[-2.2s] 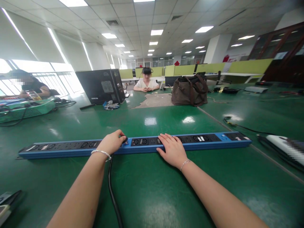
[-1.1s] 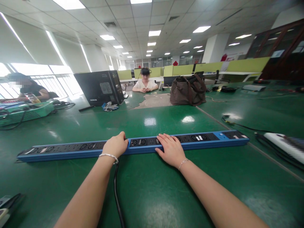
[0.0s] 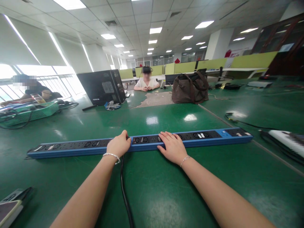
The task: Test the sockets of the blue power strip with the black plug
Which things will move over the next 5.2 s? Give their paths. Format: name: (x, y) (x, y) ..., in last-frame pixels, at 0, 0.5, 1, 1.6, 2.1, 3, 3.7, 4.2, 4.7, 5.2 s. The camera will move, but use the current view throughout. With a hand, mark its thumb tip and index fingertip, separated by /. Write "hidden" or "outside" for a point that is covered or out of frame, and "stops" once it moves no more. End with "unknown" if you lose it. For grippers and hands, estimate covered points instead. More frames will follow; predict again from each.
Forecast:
black plug with cord: (127, 137) (128, 137) (128, 137) (127, 137) (106, 127) (101, 139) stops
left hand: (130, 138)/(127, 139) (130, 138)/(128, 139) (130, 138)/(128, 138) (129, 136)/(127, 137) (108, 124)/(104, 126) (101, 137)/(99, 139) (102, 139)/(100, 140) (104, 139)/(102, 140) stops

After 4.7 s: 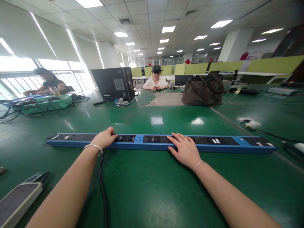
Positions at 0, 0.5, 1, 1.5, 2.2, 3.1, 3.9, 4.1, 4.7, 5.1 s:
black plug with cord: (114, 134) (114, 134) (114, 135) (113, 135) (91, 123) hidden (74, 135) (76, 135) stops
left hand: (116, 135)/(114, 135) (116, 135)/(114, 136) (116, 134)/(114, 137) (116, 135)/(113, 137) (91, 120)/(88, 123) unknown

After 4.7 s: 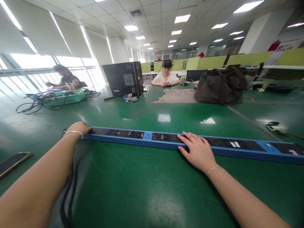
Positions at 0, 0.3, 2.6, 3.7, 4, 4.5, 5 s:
black plug with cord: (88, 129) (89, 129) (94, 120) (120, 130) (122, 130) stops
left hand: (92, 128)/(86, 131) (92, 129)/(87, 131) (95, 118)/(90, 124) (124, 128)/(119, 131) (125, 129)/(121, 130) (126, 130)/(120, 134) (126, 130)/(120, 134)

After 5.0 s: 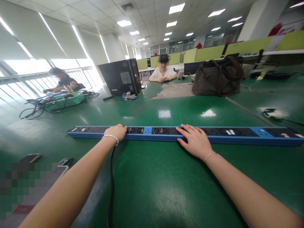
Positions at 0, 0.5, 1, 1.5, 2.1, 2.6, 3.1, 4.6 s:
black plug with cord: (123, 129) (123, 129) (123, 128) (123, 129) (123, 128) (121, 128) hidden (145, 126)

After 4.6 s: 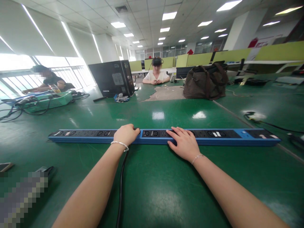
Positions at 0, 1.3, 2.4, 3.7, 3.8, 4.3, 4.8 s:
left hand: (138, 129)/(134, 134) (140, 131)/(135, 135) (131, 138)/(133, 130) (132, 137)/(134, 130) stops

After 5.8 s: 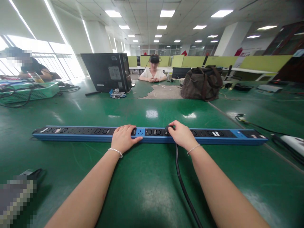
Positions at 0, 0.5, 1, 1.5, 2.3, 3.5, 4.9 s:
left hand: (141, 137)/(136, 127) (141, 137)/(136, 127) (141, 137)/(136, 127) (141, 137)/(136, 127) (141, 137)/(136, 127) (150, 141)/(147, 133) (150, 141)/(146, 132)

